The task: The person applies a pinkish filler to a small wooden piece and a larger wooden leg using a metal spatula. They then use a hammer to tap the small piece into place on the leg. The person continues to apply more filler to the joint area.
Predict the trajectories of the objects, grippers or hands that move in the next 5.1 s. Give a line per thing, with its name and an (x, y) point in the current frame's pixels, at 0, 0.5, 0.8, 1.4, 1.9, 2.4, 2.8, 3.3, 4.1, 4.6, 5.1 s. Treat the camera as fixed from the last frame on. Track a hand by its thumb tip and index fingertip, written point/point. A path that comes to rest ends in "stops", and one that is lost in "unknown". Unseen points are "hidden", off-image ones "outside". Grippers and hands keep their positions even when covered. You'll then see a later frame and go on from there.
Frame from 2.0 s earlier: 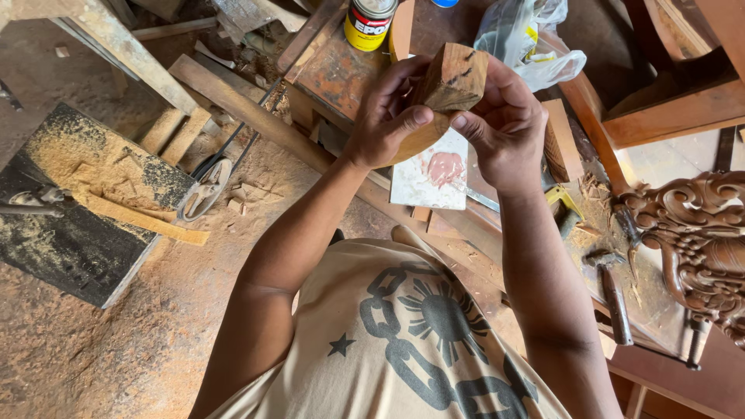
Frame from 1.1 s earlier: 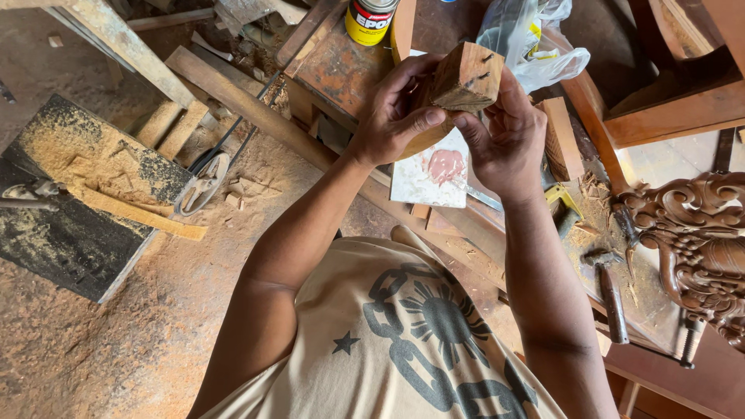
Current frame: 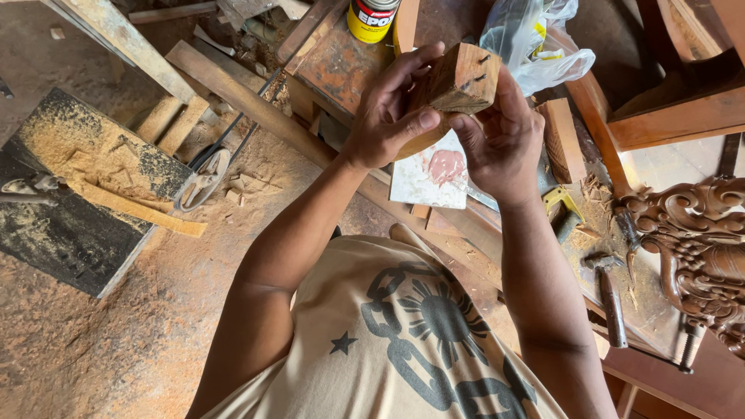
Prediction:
curved wooden leg: (423, 137) (418, 138) (417, 134) (427, 133) (440, 100) (372, 99) (356, 101) (362, 98) (384, 94) (406, 110) (410, 110)
small wooden block: (462, 78) (456, 77) (449, 68) (453, 72) (630, 105) (501, 173) (487, 175) stops
metal spatula: (483, 200) (483, 200) (483, 200) (483, 200) (483, 200) (483, 200) (473, 203) (462, 174) (493, 154) (450, 97) (457, 79)
left hand: (433, 120)/(438, 53) (441, 113)/(439, 51) (433, 100)/(439, 51) (435, 107)/(440, 49) (441, 120)/(440, 48) (394, 123)/(357, 48) (372, 118)/(331, 52) (384, 122)/(349, 56) (418, 119)/(378, 47) (435, 122)/(397, 50) (436, 125)/(398, 57)
right hand: (452, 120)/(487, 60) (442, 117)/(478, 58) (437, 129)/(477, 55) (444, 121)/(486, 56) (614, 113)/(668, 73) (506, 176)/(518, 177) (475, 209)/(476, 210) (463, 197)/(460, 186) (492, 186)/(492, 172) (483, 128)/(469, 109) (515, 118)/(499, 110)

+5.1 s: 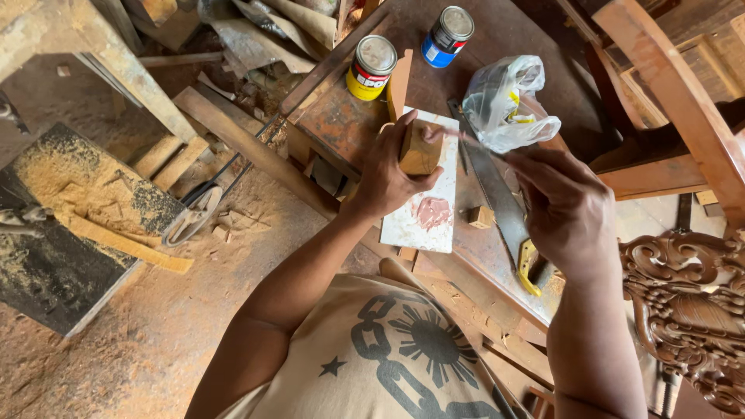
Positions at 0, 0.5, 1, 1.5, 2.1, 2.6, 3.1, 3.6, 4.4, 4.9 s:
curved wooden leg: (419, 156) (423, 162) (426, 165) (425, 166) (427, 172) (431, 165) (435, 170) (421, 147) (410, 166) (410, 166)
small wooden block: (480, 216) (480, 216) (480, 216) (480, 216) (480, 216) (480, 216) (480, 216) (480, 216) (480, 216) (447, 237)
metal spatula: (475, 143) (448, 138) (480, 158) (540, 165) (558, 198) (582, 208) (553, 180) (568, 153) (548, 202) (610, 262)
left hand: (441, 170)/(410, 111) (445, 177)/(418, 117) (449, 181)/(424, 116) (442, 180)/(422, 122) (445, 186)/(427, 126) (448, 179)/(430, 117) (453, 185)/(434, 123) (439, 163)/(414, 102) (400, 186)/(357, 120) (398, 238)/(394, 215)
right hand: (513, 169)/(501, 162) (494, 164)/(481, 149) (493, 184)/(481, 165) (502, 174)/(497, 165) (493, 190)/(493, 169) (512, 201)/(505, 185) (498, 182)/(492, 164) (538, 175)/(538, 163) (487, 203)/(485, 206) (469, 243)/(464, 236)

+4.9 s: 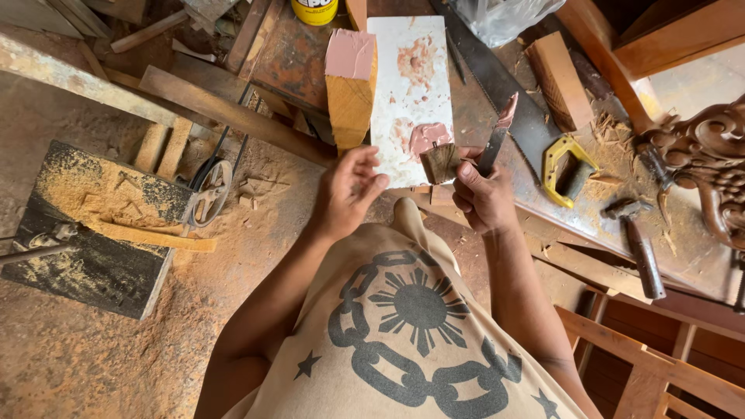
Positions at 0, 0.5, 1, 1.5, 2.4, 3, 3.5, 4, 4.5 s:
small wooden block: (440, 163) (407, 168) (408, 176) (401, 178) (390, 172) (386, 161) (391, 163) stops
metal spatula: (497, 137) (479, 192) (434, 184) (437, 181) (441, 174) (432, 188) (432, 187) (455, 175) (435, 173)
left hand: (384, 178)/(377, 154) (380, 162)/(401, 145) (382, 165)/(405, 151) (377, 162)/(404, 151) (364, 158)/(390, 146) (360, 151)/(375, 127) (369, 158)/(376, 133) (373, 167)/(378, 139) (369, 165)/(374, 138)
right hand: (464, 163)/(461, 157) (474, 200)/(470, 185) (457, 200)/(452, 186) (461, 190)/(457, 181) (465, 183)/(461, 174) (457, 202)/(453, 194) (463, 197)/(452, 190) (467, 190)/(466, 178) (460, 193)/(454, 180)

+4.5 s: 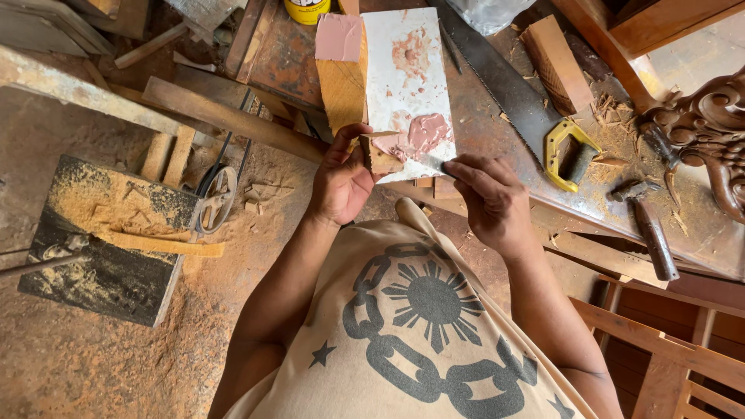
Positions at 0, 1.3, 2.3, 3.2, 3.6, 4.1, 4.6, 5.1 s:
small wooden block: (383, 154) (384, 138) (385, 139) (384, 144) (385, 146) (390, 151) (382, 145) (394, 163)
metal spatula: (428, 161) (429, 161) (429, 168) (429, 164) (434, 169) (448, 161) (421, 173) (432, 172)
left hand: (362, 156)/(366, 130) (366, 153)/(362, 129) (372, 160)/(360, 139) (382, 168)/(364, 149) (383, 167)/(367, 129) (388, 175)/(377, 132) (384, 166)/(368, 129) (384, 182)/(388, 139)
right hand: (454, 179)/(448, 166) (452, 185)/(448, 170) (454, 190)/(445, 175) (454, 196)/(448, 178) (452, 189)/(447, 175) (466, 179)/(461, 167) (450, 201)/(440, 187) (458, 190)/(452, 178)

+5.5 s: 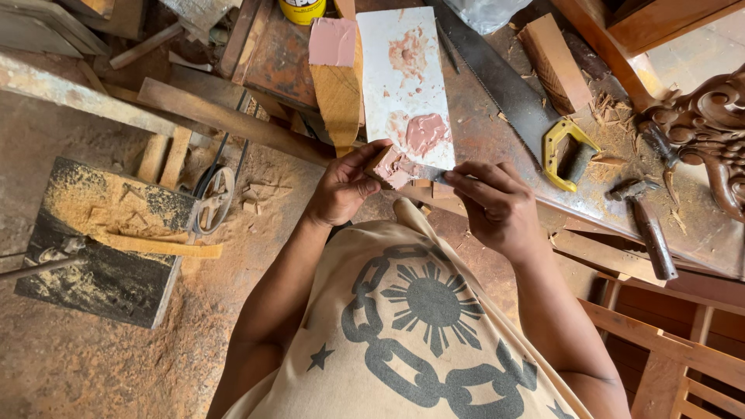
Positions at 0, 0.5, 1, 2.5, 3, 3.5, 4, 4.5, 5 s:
small wooden block: (390, 168) (388, 180) (383, 166) (380, 54) (299, 4) (305, 12) (306, 7) (310, 7) (321, 2)
metal spatula: (428, 173) (435, 161) (465, 139) stops
left hand: (376, 185)/(386, 144) (375, 187)/(389, 156) (370, 177)/(380, 145) (302, 101)/(244, 31) (340, 79)/outside (335, 83)/outside (341, 80)/outside (315, 67)/outside (317, 48)/outside
right hand: (456, 183)/(450, 176) (466, 164)/(449, 163) (489, 147)/(479, 145) (385, 78)/(395, 17) (297, 36)/outside (304, 46)/outside (310, 39)/outside (313, 41)/outside (316, 75)/outside

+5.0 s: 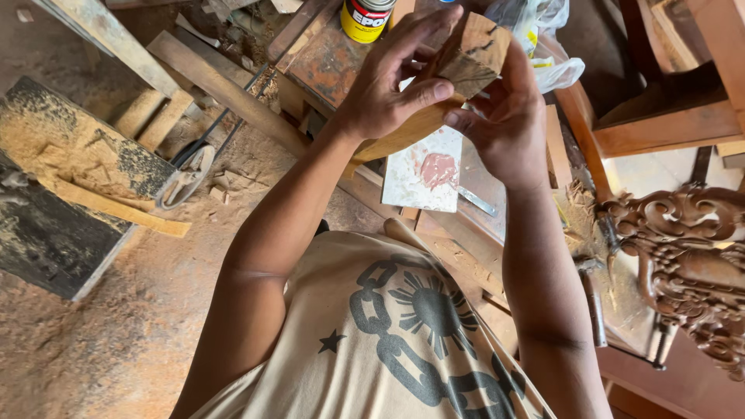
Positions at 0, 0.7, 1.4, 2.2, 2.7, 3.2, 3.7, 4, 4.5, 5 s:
curved wooden leg: (413, 126) (432, 112) (436, 105) (429, 111) (438, 98) stops
small wooden block: (474, 55) (493, 39) (521, 36) (511, 34) (486, 33) (478, 36) stops
left hand: (450, 91)/(451, 20) (445, 100)/(427, 11) (443, 94)/(453, 34) (436, 94)/(444, 42) (439, 90)/(428, 50) (432, 97)/(425, 55) stops
right hand: (443, 113)/(494, 30) (485, 76)/(530, 10) (553, 48)/(550, 25) (537, 45)/(540, 17) (488, 56)/(518, 11) (471, 75)/(508, 20) (471, 77)/(507, 21) (470, 72)/(505, 21) (467, 73)/(506, 17) (464, 75)/(502, 25)

